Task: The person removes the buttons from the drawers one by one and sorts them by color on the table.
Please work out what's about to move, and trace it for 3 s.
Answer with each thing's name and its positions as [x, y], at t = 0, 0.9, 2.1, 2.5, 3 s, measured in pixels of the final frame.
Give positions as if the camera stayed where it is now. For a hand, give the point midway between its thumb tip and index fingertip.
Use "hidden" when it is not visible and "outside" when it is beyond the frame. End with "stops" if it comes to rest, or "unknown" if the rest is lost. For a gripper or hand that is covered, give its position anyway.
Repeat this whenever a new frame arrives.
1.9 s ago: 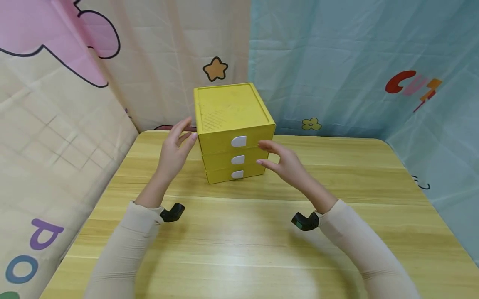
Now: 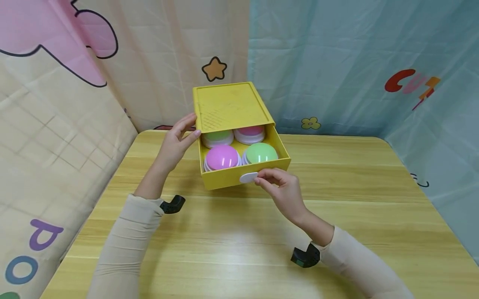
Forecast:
green button with white base: [260, 154] [260, 154] [260, 154] [265, 172] [265, 170]
right hand: [254, 180] [261, 201] [266, 163] [260, 173] [259, 173]

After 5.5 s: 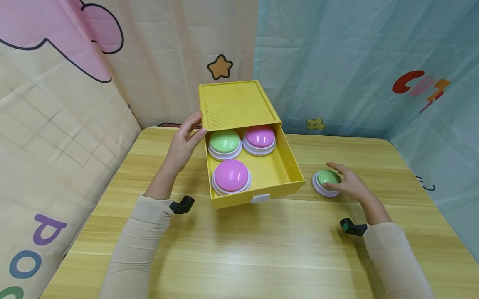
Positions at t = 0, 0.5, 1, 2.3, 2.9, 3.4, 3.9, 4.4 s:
pink button with white base: [231, 177] [231, 177] [231, 177] [231, 177] [234, 174] [249, 158] [290, 144] [327, 164]
right hand: [325, 174] [319, 158] [291, 151] [229, 173] [232, 174] [250, 158] [292, 143] [328, 164]

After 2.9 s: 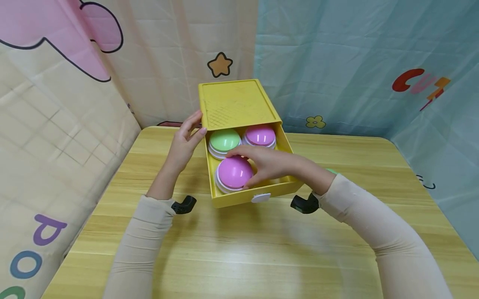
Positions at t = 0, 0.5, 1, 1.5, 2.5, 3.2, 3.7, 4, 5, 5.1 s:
pink button with white base: [234, 174] [250, 158] [290, 143] [327, 163] [339, 217] [339, 225] stops
right hand: [233, 173] [250, 157] [292, 143] [329, 163] [341, 216] [340, 223] [337, 194] [326, 177] [268, 141] [265, 143]

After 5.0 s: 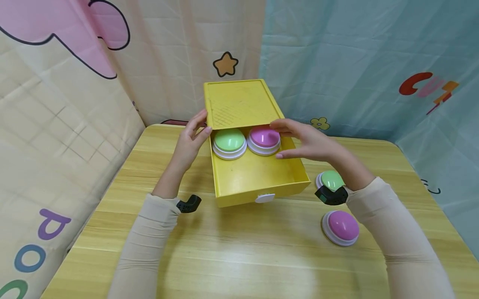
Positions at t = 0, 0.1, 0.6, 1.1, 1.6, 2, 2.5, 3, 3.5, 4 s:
pink button with white base: [264, 140] [264, 140] [262, 140] [263, 143] [264, 147] [263, 150] [278, 140] [324, 149] [370, 182] [393, 217]
right hand: [273, 141] [269, 144] [260, 145] [260, 145] [260, 147] [261, 149] [278, 137] [324, 148] [371, 180] [394, 209]

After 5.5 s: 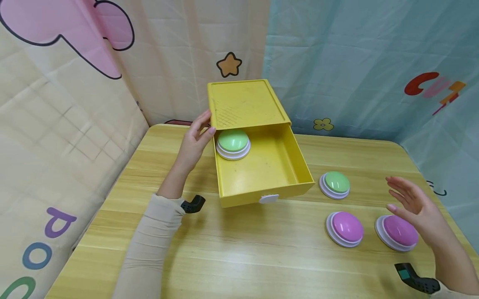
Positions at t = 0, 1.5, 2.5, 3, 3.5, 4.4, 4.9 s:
green button with white base: [234, 144] [234, 144] [233, 145] [233, 154] [234, 155] [252, 146] [309, 143]
right hand: [390, 192] [244, 137] [235, 145] [235, 152] [230, 154] [250, 146] [310, 141]

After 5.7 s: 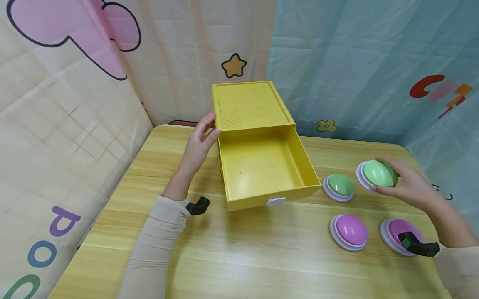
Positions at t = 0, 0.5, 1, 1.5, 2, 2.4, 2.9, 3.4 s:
yellow drawer with white handle: [266, 169] [266, 169] [266, 169] [266, 169] [266, 169] [266, 169] [265, 168] [262, 157]
green button with white base: [377, 176] [381, 191] [378, 194] stops
right hand: [374, 174] [378, 187] [377, 189] [357, 183] [321, 207] [284, 210] [280, 204] [275, 180]

